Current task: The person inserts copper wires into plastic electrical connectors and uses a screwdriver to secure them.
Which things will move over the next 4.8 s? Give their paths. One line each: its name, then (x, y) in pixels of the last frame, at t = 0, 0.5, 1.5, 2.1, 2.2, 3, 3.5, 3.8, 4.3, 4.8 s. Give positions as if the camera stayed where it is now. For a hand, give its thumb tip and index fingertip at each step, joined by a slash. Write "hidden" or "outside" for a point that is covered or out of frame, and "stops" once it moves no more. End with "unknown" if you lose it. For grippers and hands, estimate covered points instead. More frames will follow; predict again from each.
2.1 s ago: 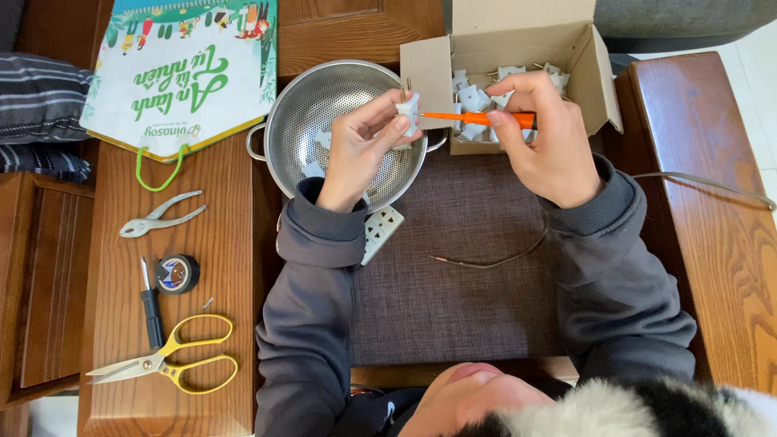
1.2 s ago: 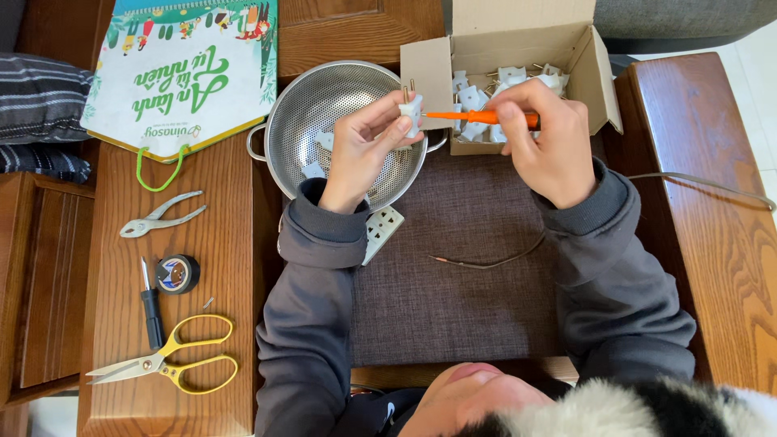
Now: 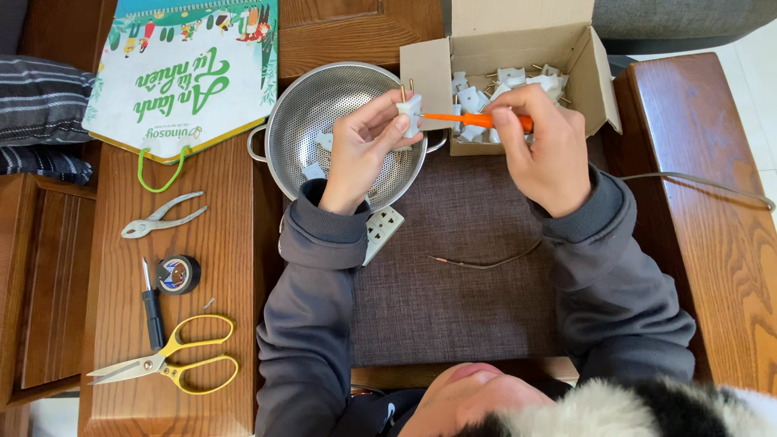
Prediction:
orange screwdriver: (477, 119) (475, 126) (473, 127) (474, 131) (476, 136) (544, 97) (542, 78) (529, 101) (503, 150) (504, 173)
white plastic plug casing half: (413, 114) (417, 119) (416, 123) (421, 130) (422, 131) (434, 139) (469, 189) (463, 201) (458, 213) (463, 208)
left hand: (408, 117)/(409, 89) (409, 120)/(412, 91) (411, 122)/(411, 95) (415, 126)/(418, 104) (415, 127)/(417, 103) (429, 136)/(437, 111) (471, 195)/(477, 183) (459, 214)/(470, 196) (451, 222)/(468, 204) (463, 222)/(466, 203)
right hand: (503, 105)/(494, 110) (479, 130)/(492, 123) (481, 128)/(486, 119) (480, 128)/(486, 114) (479, 130)/(485, 115) (572, 82)/(558, 81) (579, 68)/(557, 59) (549, 92)/(537, 80) (513, 140)/(520, 152) (514, 180)/(515, 156)

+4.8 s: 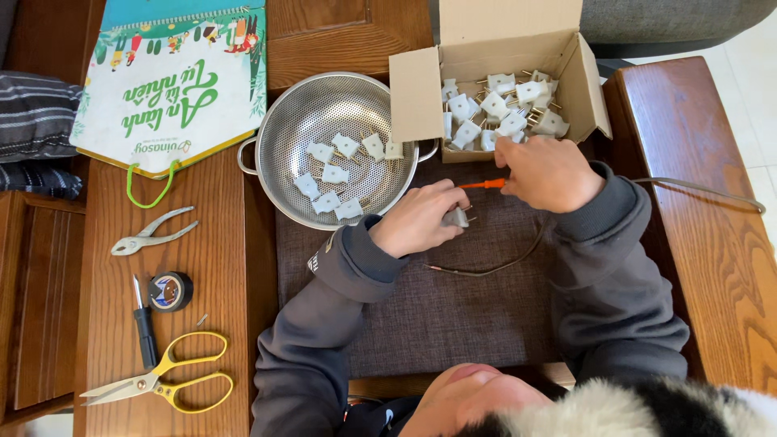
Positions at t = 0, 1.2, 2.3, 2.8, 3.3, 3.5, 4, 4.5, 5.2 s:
orange screwdriver: (495, 183) (462, 178) stops
white plastic plug casing half: (456, 217) (456, 173) (453, 205) (453, 205) (476, 229) stops
white plastic plug casing half: hidden (457, 168) (451, 182) (450, 191) (442, 195) (438, 196) (428, 200) stops
left hand: (457, 232)/(459, 212) (460, 184)/(461, 153) (454, 191)/(465, 168) (451, 195)/(459, 185) (433, 191)/(443, 193) (436, 195)/(442, 189) (413, 166)/(438, 152) (450, 229)/(450, 221) (455, 224)/(449, 221)
right hand: (507, 188)/(507, 164) (457, 187)/(454, 166) (465, 177)/(453, 165) (460, 180)/(465, 182) (482, 180)/(485, 186) (485, 184)/(486, 186) (484, 189)/(483, 194) (478, 201)/(478, 190) (462, 195)/(475, 192)

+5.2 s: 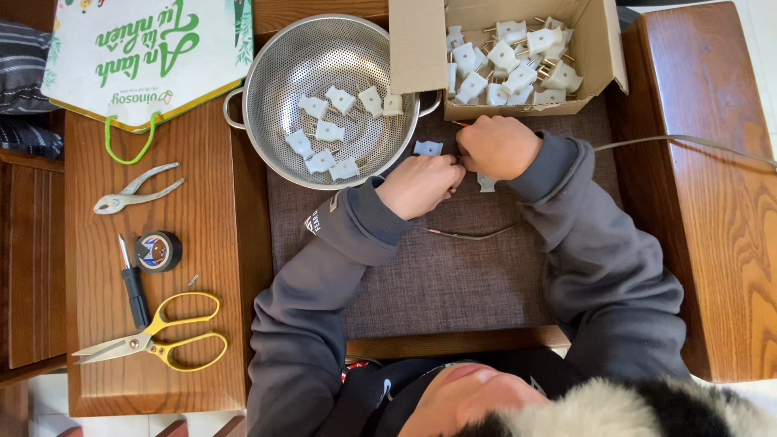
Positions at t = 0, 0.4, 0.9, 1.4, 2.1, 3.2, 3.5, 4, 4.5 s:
grey cable with stripped copper ends: (486, 237) (486, 237) (486, 237) (545, 200) (486, 184) (491, 173) (486, 168) (484, 174) (480, 172)
left hand: (456, 184)/(449, 182) (443, 153)/(451, 147) (423, 101)/(427, 99) (438, 148)/(444, 152) (437, 210)/(431, 203) (466, 123)/(470, 113) (454, 108)/(464, 105) stops
right hand: (463, 155)/(477, 152) (453, 137)/(450, 136) (429, 110)/(443, 102) (419, 249)/(411, 236) (450, 202)/(458, 200) (464, 84)/(473, 90) (469, 79)/(476, 85) (485, 68)/(465, 55) (465, 89)/(466, 88)

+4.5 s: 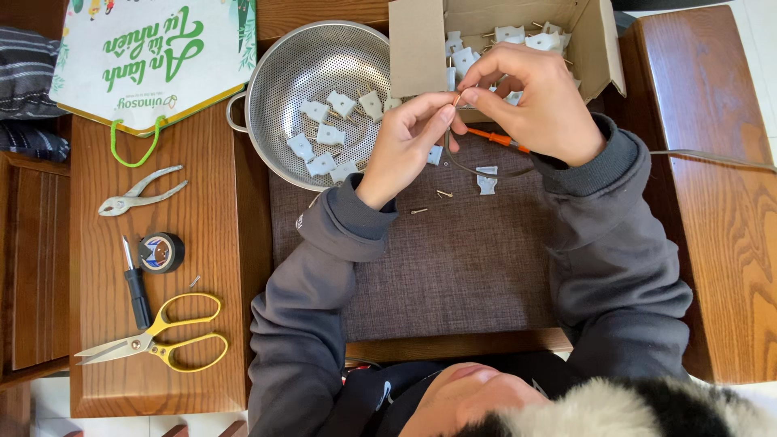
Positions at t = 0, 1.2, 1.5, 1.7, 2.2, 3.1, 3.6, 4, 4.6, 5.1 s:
grey cable with stripped copper ends: (480, 172) (475, 170) (474, 165) (472, 160) (477, 176) (478, 187) stops
left hand: (452, 110)/(469, 104) (449, 106)/(449, 108) (449, 105)/(449, 101) (449, 107)/(448, 100) (455, 113)/(457, 111) (460, 124)/(462, 127) (460, 126)/(462, 130) (461, 123)/(463, 127) (463, 128)/(465, 126) (465, 131)/(461, 134)
right hand: (464, 90)/(465, 90) (456, 95)/(459, 99) (461, 89)/(462, 97) (462, 88)/(464, 97) (459, 102)/(452, 68) (462, 108)/(473, 110) (459, 102)/(479, 107) (462, 114)/(464, 112) (464, 105)/(468, 112) (457, 104)/(477, 112)

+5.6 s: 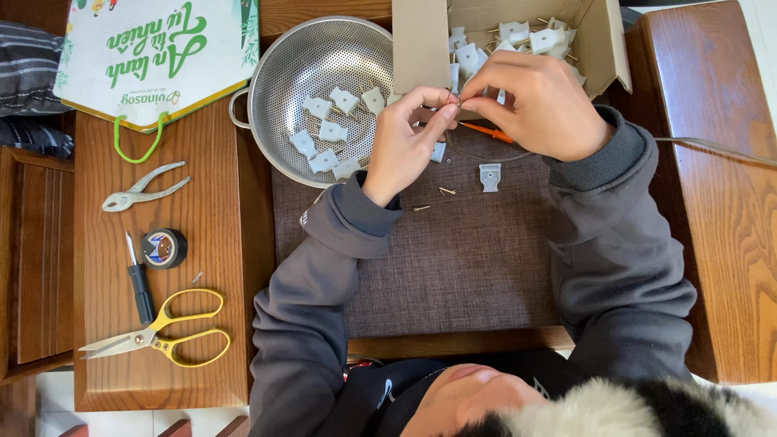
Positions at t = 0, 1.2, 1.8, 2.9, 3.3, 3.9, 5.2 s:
grey cable with stripped copper ends: (478, 158) (489, 156) (489, 158) (482, 176) (479, 181) (479, 182) (473, 184)
left hand: (454, 107)/(457, 110) (457, 112)/(459, 106) (458, 111)/(460, 107) (464, 119)/(464, 114) (465, 123)/(464, 120) (467, 123)/(466, 124) (464, 137)/(471, 108)
right hand: (465, 101)/(466, 99) (464, 92)/(467, 94) (468, 88)/(481, 99) (461, 108)/(463, 99) (460, 104)/(472, 105) (461, 115)/(459, 108) (473, 78)/(490, 89)

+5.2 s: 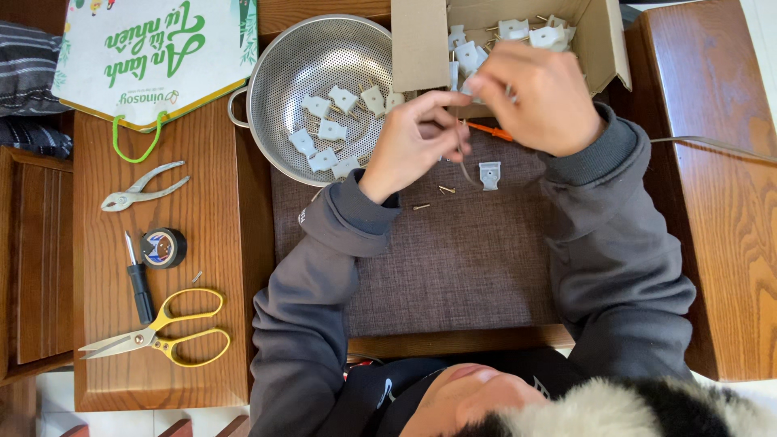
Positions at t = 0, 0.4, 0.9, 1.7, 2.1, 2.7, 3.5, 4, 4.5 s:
white plastic plug casing half: (436, 147) (436, 147) (436, 147) (436, 147) (436, 147) (436, 147) (430, 120) (426, 103) (428, 116)
grey cable with stripped copper ends: (474, 182) (490, 235) (487, 242) stops
left hand: (464, 135)/(471, 106) (457, 243)/(470, 232) (438, 179)/(426, 172) (418, 101)/(434, 88) (472, 177)/(490, 148) (447, 168)/(467, 160) (440, 155)/(442, 157) (418, 98)/(431, 79) (428, 113)/(433, 99)
right hand: (473, 75)/(490, 87) (484, 82)/(491, 80) (476, 97)/(485, 100) (495, 86)/(501, 94) (514, 116)/(490, 110) (487, 127)/(480, 114) (477, 136)/(480, 131) (447, 162)/(448, 159) (447, 162)/(459, 154)

